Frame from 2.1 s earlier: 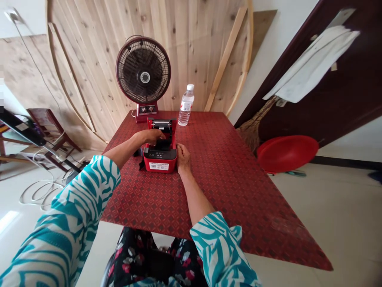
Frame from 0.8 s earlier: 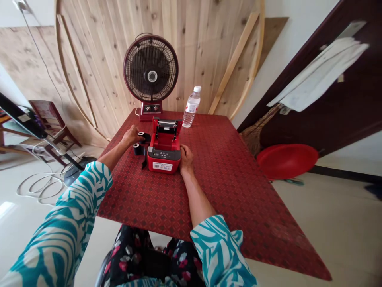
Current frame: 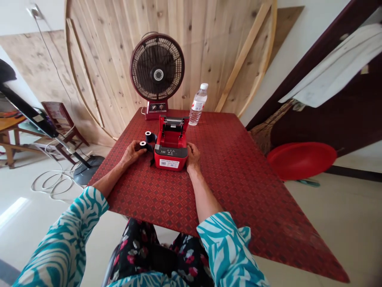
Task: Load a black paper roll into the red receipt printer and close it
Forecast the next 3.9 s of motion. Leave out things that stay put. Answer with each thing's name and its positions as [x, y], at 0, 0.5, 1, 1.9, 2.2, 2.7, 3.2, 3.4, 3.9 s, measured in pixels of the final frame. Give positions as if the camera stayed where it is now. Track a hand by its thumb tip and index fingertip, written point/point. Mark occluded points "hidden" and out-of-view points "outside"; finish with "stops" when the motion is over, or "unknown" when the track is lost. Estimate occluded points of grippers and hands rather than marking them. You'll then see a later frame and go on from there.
black paper roll with white core: [143, 147] [171, 136] [169, 142] [171, 147] [171, 147] hidden hidden hidden hidden
left hand: [146, 149]/[142, 145] [168, 140]/[173, 134] [172, 146]/[176, 145] [161, 150]/[164, 149] [162, 151]/[163, 148] [157, 150]/[161, 143] [154, 143]/[154, 143] [157, 145]/[156, 144] [158, 146]/[158, 142]
right hand: [188, 146]/[183, 144] [188, 145]/[183, 143] [187, 145]/[182, 142] [193, 124]/[188, 120] [197, 127]/[186, 131] [193, 144]/[185, 143] [192, 144]/[187, 141] stops

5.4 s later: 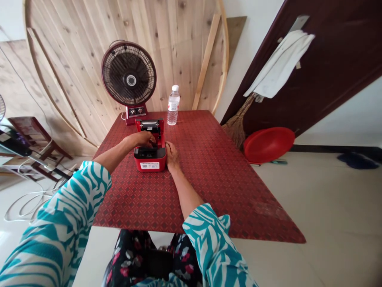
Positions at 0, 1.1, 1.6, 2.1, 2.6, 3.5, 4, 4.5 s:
black paper roll with white core: [127, 142] [127, 142] [127, 142] [127, 139] [146, 140] [152, 147] stops
black paper roll with white core: [149, 147] hidden [126, 154] stops
right hand: [166, 144]/[162, 143] [167, 145]/[162, 143] [167, 145]/[162, 143] [166, 145]/[162, 143] [166, 145]/[162, 143] [166, 145]/[162, 142] [168, 121]/[162, 121] [170, 138]/[162, 142]

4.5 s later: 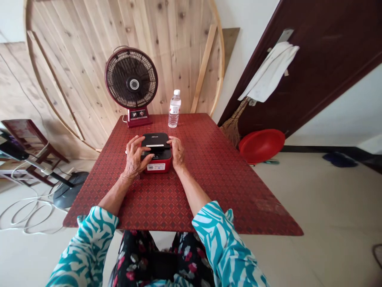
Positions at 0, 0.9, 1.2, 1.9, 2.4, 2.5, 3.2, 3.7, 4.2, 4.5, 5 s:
black paper roll with white core: [156, 147] [156, 147] [156, 147] [156, 147] [156, 147] [156, 147] [157, 143] [156, 146] [142, 130] [129, 138] [129, 142]
left hand: [151, 154]/[150, 150] [140, 151]/[140, 144] [143, 151]/[141, 145] [143, 154]/[142, 146] [143, 154]/[142, 145] [143, 152]/[142, 146] [154, 146]/[162, 143] [153, 149]/[157, 147] [142, 135]/[141, 129] [131, 140]/[126, 136] [134, 145]/[129, 141]

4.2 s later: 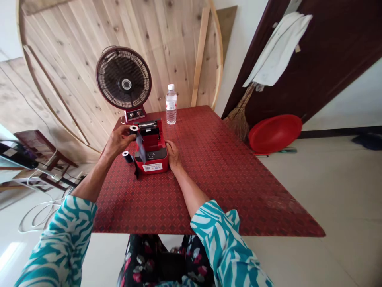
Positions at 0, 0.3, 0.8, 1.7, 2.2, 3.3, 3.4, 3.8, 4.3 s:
black paper roll with white core: [135, 132] [125, 140] stops
black paper roll with white core: [127, 156] [127, 156] [127, 156] [141, 149] [150, 145] [150, 150] stops
left hand: [136, 137]/[135, 130] [128, 142]/[123, 138] [132, 147]/[126, 143] unknown
right hand: [167, 143]/[162, 141] [167, 144]/[163, 142] [167, 144]/[163, 142] [167, 144]/[162, 142] [166, 144]/[162, 141] [168, 140]/[164, 138] [168, 131]/[165, 129] [168, 127]/[160, 133] [169, 140]/[161, 143]

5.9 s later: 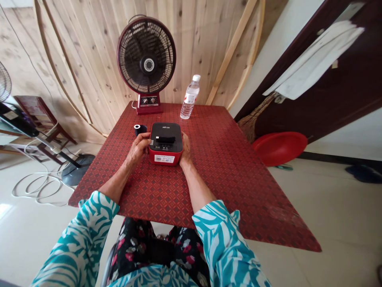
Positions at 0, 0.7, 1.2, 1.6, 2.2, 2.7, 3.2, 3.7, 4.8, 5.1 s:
black paper roll with white core: [138, 129] [138, 129] [138, 129] [138, 129] [138, 129] [138, 129] [138, 129] [138, 129] [164, 133] [163, 136]
black paper roll with white core: [165, 140] [165, 140] [165, 140] [165, 136] [168, 134] [128, 136] [134, 137] stops
left hand: [150, 141]/[151, 136] [150, 142]/[150, 136] [158, 134]/[157, 133] [164, 139]/[168, 138] [163, 136]/[167, 131] [129, 136]/[124, 132] [132, 128]/[129, 124] [139, 132]/[135, 131] [164, 139]/[168, 138] [164, 140]/[168, 139]

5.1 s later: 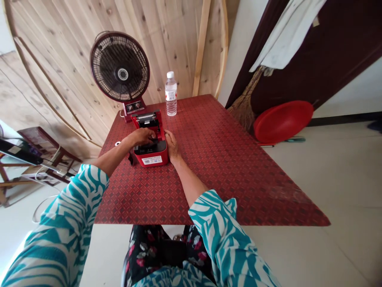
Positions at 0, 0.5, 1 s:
left hand: [152, 143]/[155, 142] [142, 145]/[147, 145] [141, 148]/[147, 146]
right hand: [166, 133]/[162, 131] [166, 133]/[162, 130] [167, 117]/[163, 115]

